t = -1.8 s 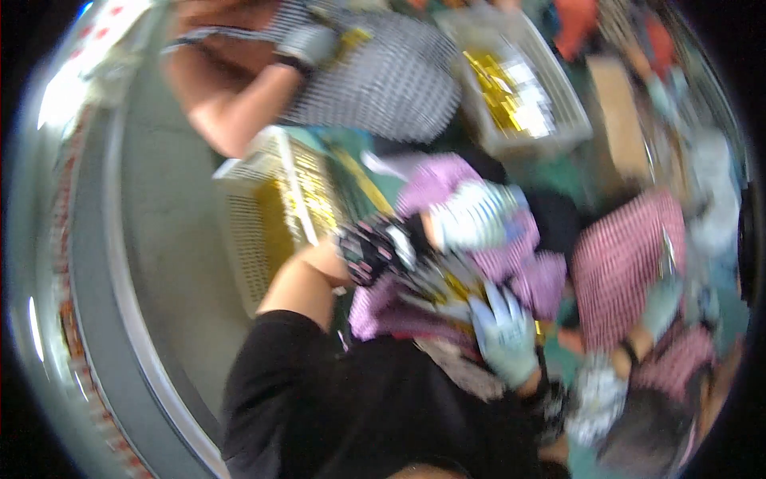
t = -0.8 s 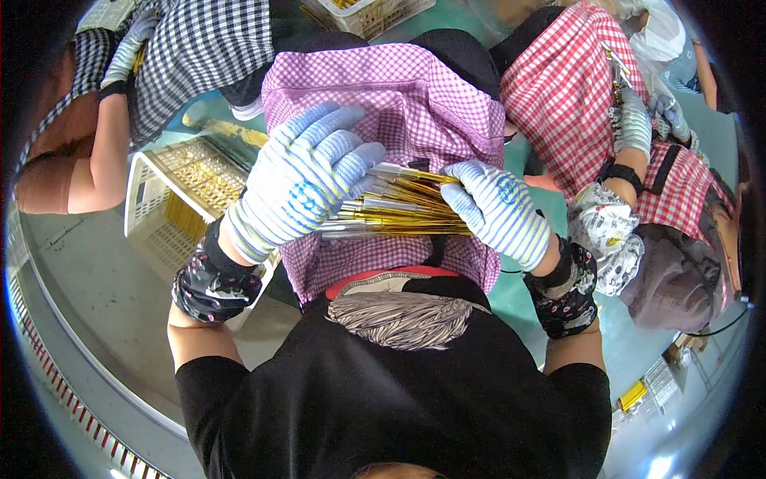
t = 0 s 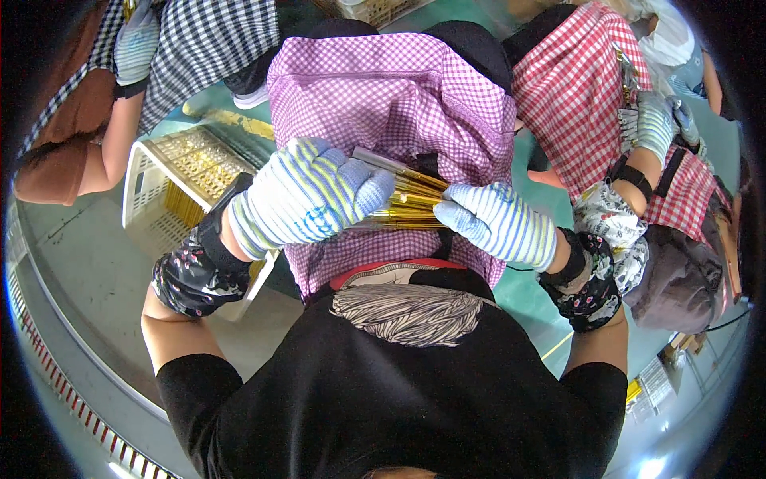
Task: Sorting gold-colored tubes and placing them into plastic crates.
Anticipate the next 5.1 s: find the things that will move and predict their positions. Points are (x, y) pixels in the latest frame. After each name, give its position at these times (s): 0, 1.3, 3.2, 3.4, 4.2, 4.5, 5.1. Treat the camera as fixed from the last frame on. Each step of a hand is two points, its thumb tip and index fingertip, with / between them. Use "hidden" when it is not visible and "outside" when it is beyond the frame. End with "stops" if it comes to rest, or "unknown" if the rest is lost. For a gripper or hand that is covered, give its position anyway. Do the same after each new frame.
bundle of gold and silver tubes: (401, 201) (399, 209) (391, 200) (384, 205) (401, 199) (413, 198) (413, 200)
left hand: (373, 201)/(370, 175) (362, 191)/(384, 169) (354, 197)/(367, 177) (343, 192)/(346, 171) (316, 190)/(344, 157) (381, 215)/(403, 182) (388, 210)/(400, 183)
right hand: (440, 224)/(445, 208) (420, 207)/(427, 189) (424, 215)/(432, 190) (428, 208)/(433, 189) (496, 162)/(509, 162) (438, 171)/(436, 145) (437, 206)/(442, 195)

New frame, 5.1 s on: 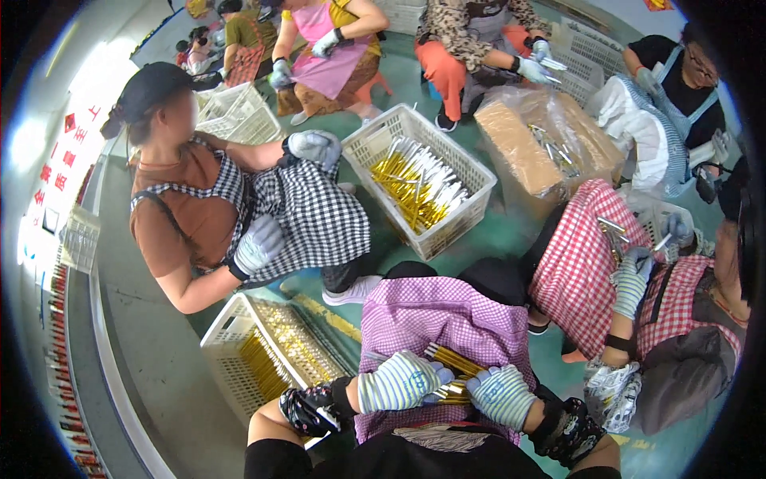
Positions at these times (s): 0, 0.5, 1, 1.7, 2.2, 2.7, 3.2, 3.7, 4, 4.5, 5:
bundle of gold and silver tubes: (452, 389) (448, 393) (438, 392) (429, 392) (431, 391) (431, 391) (433, 392) (454, 390) (460, 392) (437, 390) (447, 397)
bunch of short gold tube caps: hidden hidden hidden (402, 406) (398, 414) (369, 369) (398, 381) (437, 390) (432, 386) (425, 380) (417, 374)
left hand: (434, 395)/(444, 377) (434, 384)/(441, 372) (415, 377)/(425, 365) (397, 410)/(416, 388) (384, 417)/(405, 397) (368, 386)/(378, 365) (395, 390)/(400, 369) (432, 389)/(442, 372) (450, 382)/(457, 372) (432, 366)/(446, 352) (420, 402)/(428, 396)
right hand: (473, 394)/(477, 386) (472, 395)/(474, 392) (462, 399)/(473, 388) (471, 418)/(488, 409) (468, 427)/(490, 419) (511, 392)/(523, 387) (477, 400)/(480, 384) (478, 403)/(493, 395) (471, 387)/(479, 372) (465, 374)/(464, 370) (472, 395)/(487, 383)

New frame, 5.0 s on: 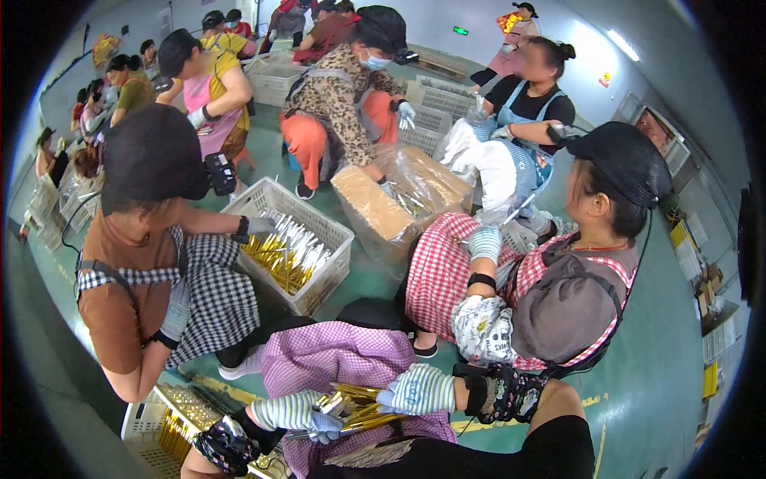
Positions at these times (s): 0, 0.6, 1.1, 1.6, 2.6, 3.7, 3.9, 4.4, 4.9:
bunch of short gold tube caps: (329, 407) (340, 416) (337, 428) (332, 425) (303, 405) (335, 416) stops
left hand: (343, 428)/(348, 424) (335, 422)/(340, 405) (326, 416)/(340, 396) (320, 416)/(335, 393) (306, 414)/(308, 392) (322, 411)/(331, 394) (334, 401)/(341, 385) (340, 427)/(344, 413) (329, 423)/(333, 405)
right hand: (383, 409)/(392, 397) (391, 409)/(398, 397) (389, 412)/(394, 408) (389, 407)/(400, 400) (385, 397)/(374, 382) (377, 409)/(378, 400) (374, 411)/(369, 400) (388, 416)/(391, 403) (385, 411)/(395, 402)

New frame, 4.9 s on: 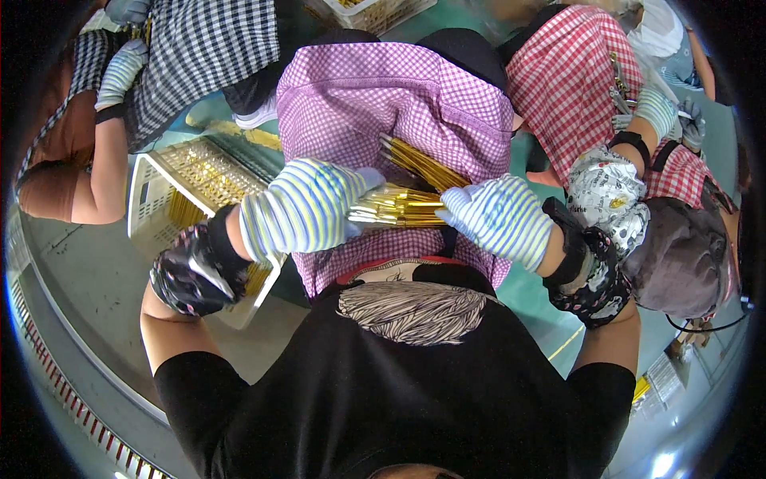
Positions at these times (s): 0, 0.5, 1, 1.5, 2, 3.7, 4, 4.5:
bundle of gold and silver tubes: (405, 208) (405, 212) (378, 201) stops
bunch of short gold tube caps: (373, 206) (375, 215) (303, 151) (383, 110) (388, 35) (376, 37) (367, 37) (421, 27)
left hand: (357, 216)/(370, 187) (352, 198)/(371, 179) (289, 156)/(296, 126) (371, 128)/(378, 83) (400, 57)/(394, 25) (396, 52)/(387, 25) (385, 50)/(375, 23) (412, 54)/(410, 19)
right hand: (442, 217)/(458, 206) (446, 229)/(449, 233) (470, 208)/(465, 193) (426, 76)/(419, 50) (391, 24)/(397, 21) (393, 34)/(387, 16) (385, 31)/(379, 13) (405, 20)/(404, 14)

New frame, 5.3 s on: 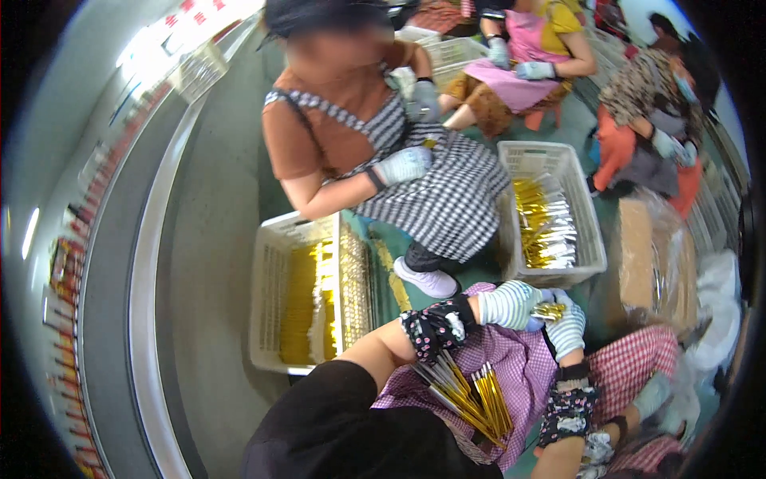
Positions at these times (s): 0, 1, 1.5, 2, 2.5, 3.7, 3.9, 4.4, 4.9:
bunch of short gold tube caps: (548, 311) (525, 302) (526, 301) (532, 308) (533, 309) (505, 285) (531, 290) stops
left hand: (539, 325)/(548, 305) (526, 318)/(534, 297) (529, 320)/(538, 295) (530, 324)/(538, 299) (529, 320)/(536, 301) (515, 307)/(525, 289) (529, 311)/(540, 298) (525, 307)/(536, 293) (525, 307)/(535, 293)
right hand: (545, 303)/(549, 294) (536, 300)/(539, 290) (533, 304)/(539, 292) (537, 302)/(540, 295) (537, 305)/(542, 296) (516, 296)/(520, 279) (539, 302)/(544, 284) stops

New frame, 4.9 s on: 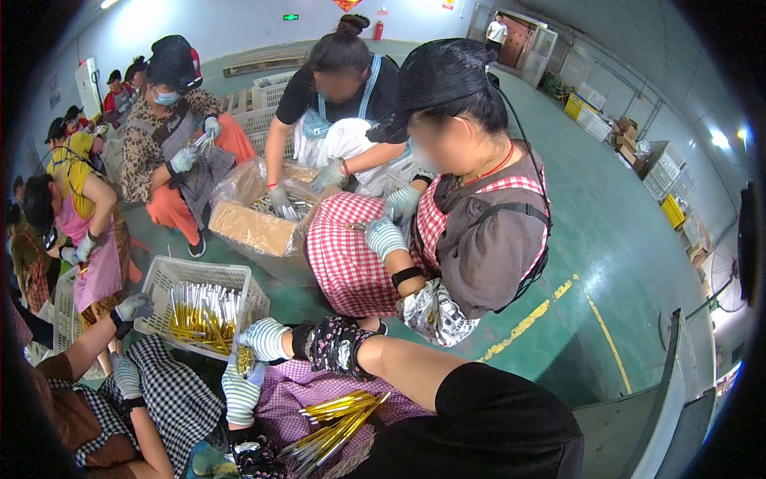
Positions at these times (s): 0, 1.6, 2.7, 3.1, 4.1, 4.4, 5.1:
bunch of short gold tube caps: (244, 359) (223, 342) hidden hidden hidden hidden hidden
bunch of white-tipped gold tubes: (337, 406) (337, 406) (337, 406) (337, 406) (325, 415) (327, 414) (330, 407)
left hand: (259, 364)/(249, 351) (246, 347)/(240, 335) (318, 436)/(304, 411) (336, 445)/(322, 429) (293, 435)/(288, 416) (307, 444)/(314, 437) (318, 443)/(307, 439)
right hand: (257, 349)/(242, 339) (238, 356)/(230, 359) (262, 262)/(252, 267) (280, 321)/(270, 330) (330, 405)/(314, 399) (339, 390)/(334, 386) (364, 418)/(354, 409)

